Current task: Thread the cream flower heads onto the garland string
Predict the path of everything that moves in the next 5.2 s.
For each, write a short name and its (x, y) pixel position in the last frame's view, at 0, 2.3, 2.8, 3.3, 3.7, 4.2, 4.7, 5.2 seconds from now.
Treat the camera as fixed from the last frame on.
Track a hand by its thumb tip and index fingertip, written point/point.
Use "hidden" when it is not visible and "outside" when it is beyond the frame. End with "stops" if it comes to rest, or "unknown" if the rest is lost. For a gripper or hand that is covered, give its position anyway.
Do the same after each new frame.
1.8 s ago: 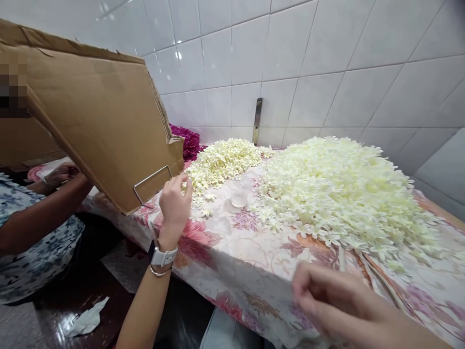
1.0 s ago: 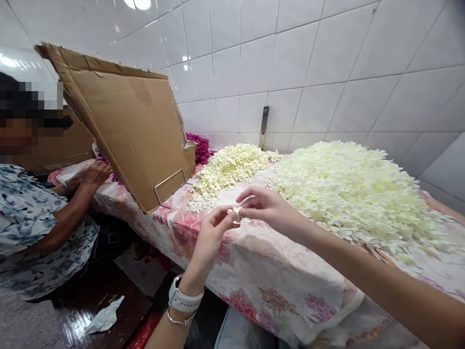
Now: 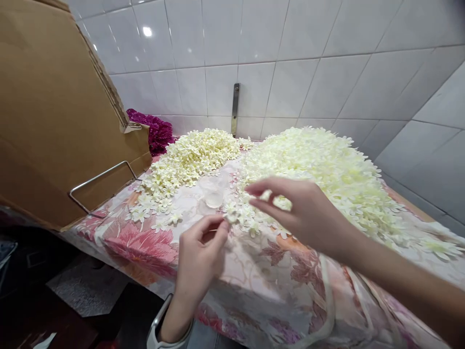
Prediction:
garland string with cream flowers: hidden hidden hidden hidden (272, 229) (273, 233) (268, 231) (261, 231)
right hand: (247, 199)/(240, 196) (266, 242)/(254, 238) (265, 242)/(256, 236) (266, 238)/(269, 248) (270, 228)/(272, 231) (271, 230)/(279, 250) (270, 232)/(260, 236) (272, 232)/(264, 236)

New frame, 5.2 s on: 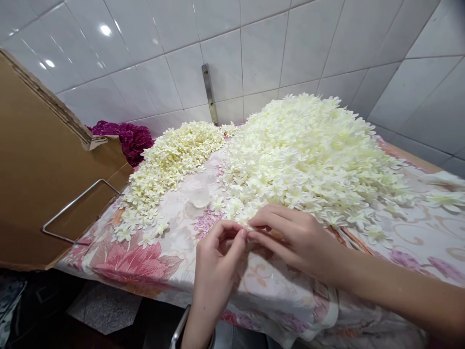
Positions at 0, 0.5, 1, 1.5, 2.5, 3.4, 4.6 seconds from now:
left hand: (247, 230)/(247, 235) (244, 230)/(236, 228) (247, 231)/(244, 230) (248, 232)/(245, 227) (248, 234)/(243, 228) (247, 233)/(243, 227) (235, 230)/(232, 225)
right hand: (256, 229)/(251, 235) (260, 215)/(258, 211) (256, 227)/(255, 236) (254, 228)/(253, 235) (255, 227)/(255, 236) (252, 230)/(252, 232) (267, 197)/(273, 211)

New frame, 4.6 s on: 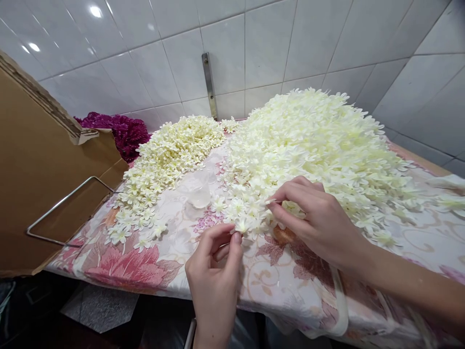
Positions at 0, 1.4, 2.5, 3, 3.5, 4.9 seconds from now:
garland string with cream flowers: (244, 229) (252, 231) (250, 231) (255, 233) (254, 232) (254, 237)
left hand: (239, 235)/(235, 229) (245, 237)/(247, 232) (242, 235)/(246, 235) (251, 238)/(253, 235) (246, 234)/(246, 228) (245, 237)/(250, 236)
right hand: (273, 200)/(281, 215) (271, 214)/(263, 210) (260, 230)/(259, 237) (257, 231)/(262, 238) (264, 225)/(261, 232) (263, 229)/(263, 243)

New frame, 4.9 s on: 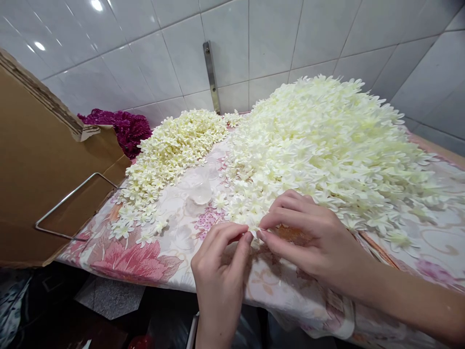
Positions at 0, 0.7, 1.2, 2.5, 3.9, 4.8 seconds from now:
right hand: (264, 227)/(263, 242) (269, 222)/(252, 205) (263, 227)/(258, 236) (265, 221)/(269, 238) (268, 219)/(278, 222) (281, 210)/(270, 202)

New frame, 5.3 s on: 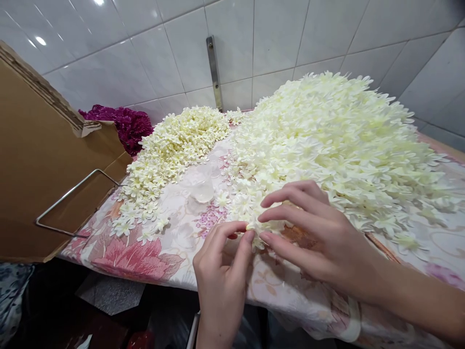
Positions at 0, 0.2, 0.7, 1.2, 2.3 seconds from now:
right hand: (267, 226)/(263, 227) (270, 226)/(268, 237) (271, 236)/(265, 231) (275, 229)/(269, 239) (264, 222)/(279, 240)

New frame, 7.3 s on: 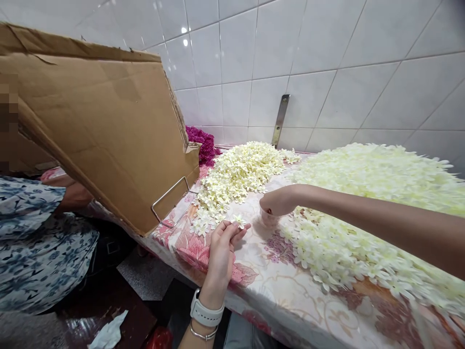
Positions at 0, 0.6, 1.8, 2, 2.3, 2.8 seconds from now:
garland string with cream flowers: hidden hidden (348, 274) (355, 276) (359, 274) (337, 261)
cream flower head: (238, 222) (253, 232) hidden hidden hidden hidden
left hand: (241, 223)/(235, 228) (255, 231)/(252, 238) (328, 252)/(329, 256) (346, 257)/(344, 256) (356, 262)/(354, 262) (339, 253)/(331, 252)
right hand: (251, 212)/(249, 208) (261, 230)/(259, 236) (344, 248)/(342, 263) (351, 249)/(326, 235) (351, 248)/(356, 271) (345, 264)/(328, 239)

